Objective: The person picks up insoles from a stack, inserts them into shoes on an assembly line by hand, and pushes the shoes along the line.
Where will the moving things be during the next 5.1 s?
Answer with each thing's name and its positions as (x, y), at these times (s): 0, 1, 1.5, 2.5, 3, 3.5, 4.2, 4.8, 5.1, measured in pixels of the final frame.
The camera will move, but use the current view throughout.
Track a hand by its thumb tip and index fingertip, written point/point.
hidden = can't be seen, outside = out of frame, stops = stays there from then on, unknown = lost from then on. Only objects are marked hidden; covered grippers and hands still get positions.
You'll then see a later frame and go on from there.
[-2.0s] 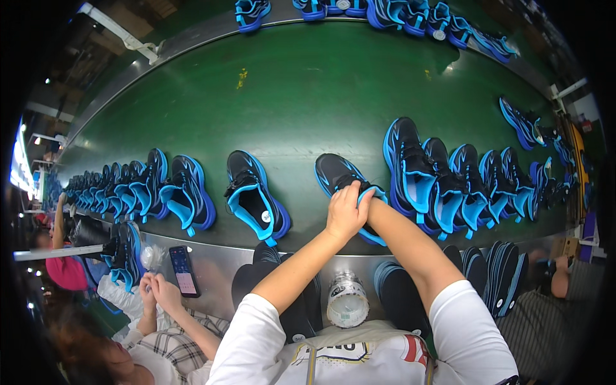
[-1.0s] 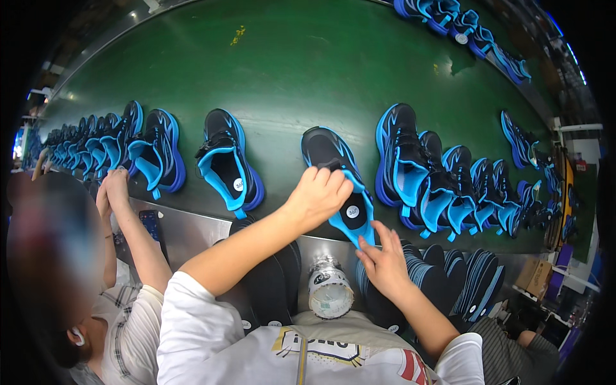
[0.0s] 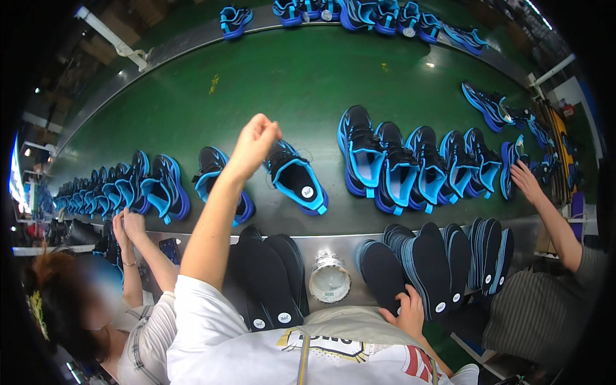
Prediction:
black and blue sneaker: (361, 152) (341, 172) (342, 171) (342, 171) (342, 172) (345, 178) stops
black insole with blue underside: (385, 276) (358, 178) (351, 183) (347, 179) (348, 179) (350, 183) (353, 186) stops
left hand: (277, 125)/(274, 133) (344, 147)/(336, 165) (345, 149)/(334, 162) (344, 151)/(332, 164) (343, 154)/(332, 165) (346, 158)/(335, 165) (359, 173)/(345, 164) (348, 153)/(342, 143) (349, 177)/(346, 160)
right hand: (382, 311)/(398, 296) (371, 197)/(374, 196) (355, 204)/(366, 191) (350, 184)/(351, 181) (348, 187)/(349, 184) (350, 198)/(353, 194) (333, 193)/(327, 184) (354, 218)/(370, 216) (361, 220)/(362, 205)

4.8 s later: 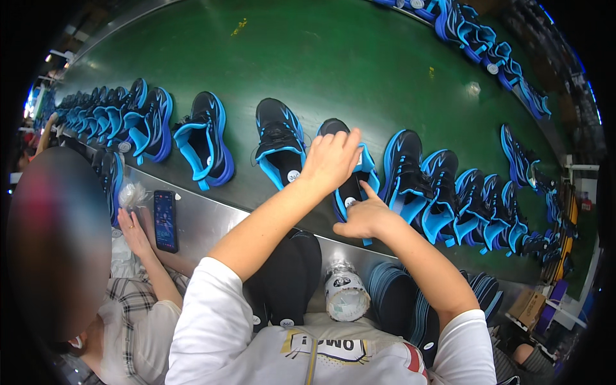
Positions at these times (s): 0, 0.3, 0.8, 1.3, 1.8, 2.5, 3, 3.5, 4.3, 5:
black and blue sneaker: (404, 178) (404, 178) (404, 178) (404, 178) (404, 178) (397, 188) (404, 192) (403, 192) (395, 194) (401, 196)
black insole with blue underside: (351, 192) (349, 193) (351, 208) (344, 195) stops
black insole with blue underside: hidden hidden hidden hidden hidden (491, 285) (404, 194) (403, 201) (391, 201) hidden
left hand: (358, 151)/(356, 137) (350, 176)/(353, 158) (350, 199)/(353, 188) (338, 169)/(337, 151) (328, 161)/(321, 165) (399, 190)/(404, 165) (418, 175)/(402, 176) (422, 173)/(400, 185) (411, 179)/(393, 186) (431, 183)/(419, 185)
right hand: (338, 224)/(356, 225) (345, 227)/(353, 211) (359, 255)/(362, 245) (414, 238)/(427, 222) (463, 250)/(476, 229) (490, 297)/(489, 289) (410, 212)/(411, 210) (411, 225)/(412, 224) (400, 213)/(401, 212) (399, 230)/(391, 203)

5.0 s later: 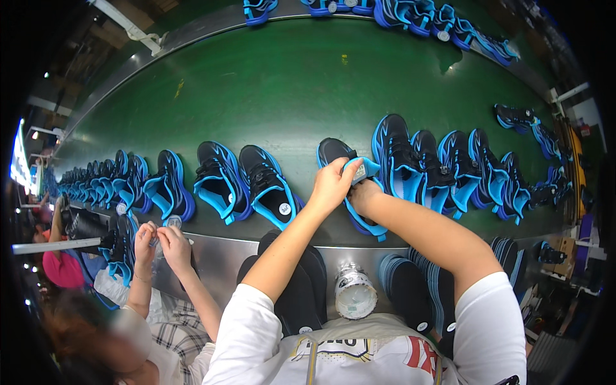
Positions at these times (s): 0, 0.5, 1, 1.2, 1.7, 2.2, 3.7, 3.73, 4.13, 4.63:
black and blue sneaker: (350, 185) (353, 184) (353, 182) (353, 182) (345, 188) (344, 188) (334, 184) stops
black and blue sneaker: (398, 160) (398, 160) (398, 160) (398, 160) (398, 160) (398, 160) (412, 179) stops
black insole with blue underside: hidden hidden hidden hidden hidden (428, 285) (435, 189) (435, 189) (420, 181) (424, 187)
left hand: (358, 162)/(352, 169) (368, 182)/(356, 170) (341, 164)/(335, 165) (356, 172)/(348, 162) (338, 189)/(338, 184) (360, 165)/(346, 175) (414, 147)/(411, 164) (417, 149)/(412, 164) (428, 159)/(416, 162) (427, 162)/(412, 160)
right hand: (360, 218)/(348, 195) (346, 201)/(340, 193) (358, 227)/(376, 226) (359, 233)/(378, 229) (374, 240)/(374, 226) (416, 309)/(425, 290) (453, 212)/(453, 211) (452, 212)/(453, 211) (426, 195)/(426, 192) (433, 205)/(435, 205)

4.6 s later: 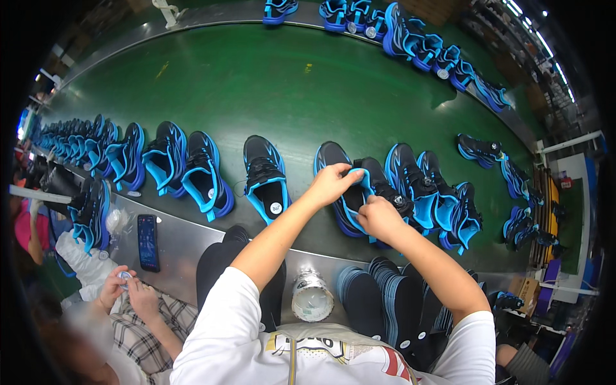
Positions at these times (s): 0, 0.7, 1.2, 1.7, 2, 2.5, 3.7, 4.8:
black and blue sneaker: (383, 190) (383, 190) (383, 190) (383, 190) (383, 190) (383, 190) (379, 202) (379, 203)
black insole with blue underside: (355, 198) (356, 203) (356, 206) (349, 207) (340, 198) (348, 191) stops
black insole with blue underside: hidden hidden hidden hidden (433, 295) (433, 302) (391, 212) (382, 208)
left hand: (360, 172)/(348, 171) (358, 169)/(352, 170) (355, 185)/(352, 173) (341, 194)/(343, 185) (333, 175)/(332, 173) (352, 198)/(344, 204) (389, 183)/(376, 186) (385, 186)/(378, 171)
right hand: (360, 217)/(364, 218) (351, 208)/(353, 205) (352, 228)/(360, 222) (357, 248)/(358, 235) (366, 247)/(368, 231) (416, 335)/(433, 316) (389, 233)/(391, 229) (379, 224)/(379, 222)

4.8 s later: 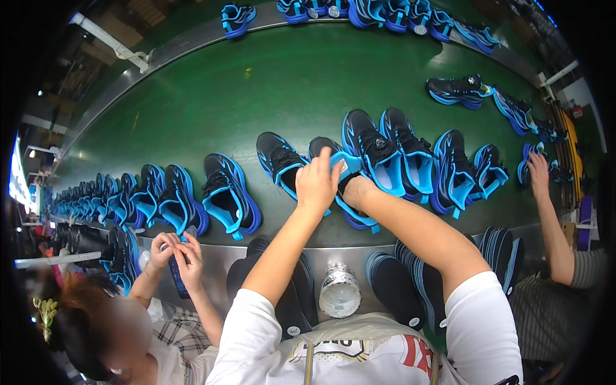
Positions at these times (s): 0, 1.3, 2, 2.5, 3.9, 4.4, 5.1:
black and blue sneaker: (373, 153) (373, 153) (372, 158) (398, 180) (394, 181) (396, 184) (404, 185)
black insole with blue underside: (348, 187) (352, 201) stops
black insole with blue underside: hidden (447, 285) (451, 284) (453, 216) (399, 185) (400, 190) (409, 202)
left hand: (335, 164)/(322, 151) (307, 178)/(306, 189) (375, 158)/(364, 139) (402, 159)/(386, 166) (400, 164)/(386, 170) (401, 168)/(396, 156) (398, 190)/(398, 176)
right hand: (354, 204)/(356, 202) (412, 196)/(418, 182) (409, 317)/(422, 301) (462, 250)/(467, 242) (400, 199)/(400, 196) (406, 209)/(408, 207) (423, 243)/(420, 233)

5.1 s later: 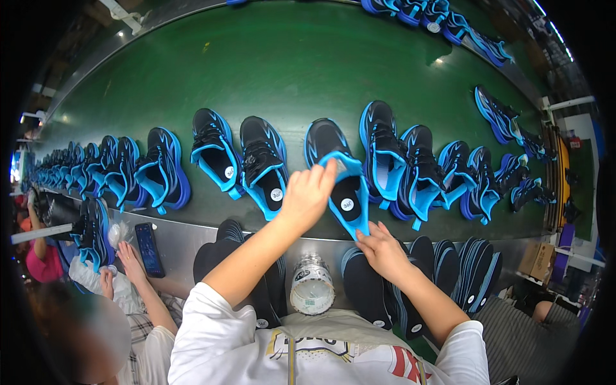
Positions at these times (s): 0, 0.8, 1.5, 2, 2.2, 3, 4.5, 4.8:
black and blue sneaker: (337, 175) (320, 161) (322, 151) stops
black and blue sneaker: (382, 152) (382, 152) (382, 152) (378, 157) (374, 163) (364, 171) (363, 167) (367, 176)
black insole with blue underside: (346, 196) (321, 172) (319, 165) stops
black insole with blue underside: hidden (433, 281) (441, 280) (453, 212) (435, 206) (371, 178) (369, 187) (379, 197)
left hand: (331, 180)/(331, 164) (312, 131)/(303, 125) (346, 179)/(340, 183) (392, 156)/(394, 137) (391, 140)/(378, 136) (376, 150)/(359, 152) (367, 168)/(364, 152) (371, 183)/(370, 174)
right hand: (358, 245)/(356, 233) (421, 300)/(431, 282) (437, 312)/(454, 290) (457, 202)/(451, 212) (440, 198)/(436, 205) (377, 198)/(379, 196) (363, 211)/(370, 206) (390, 245)/(390, 234)

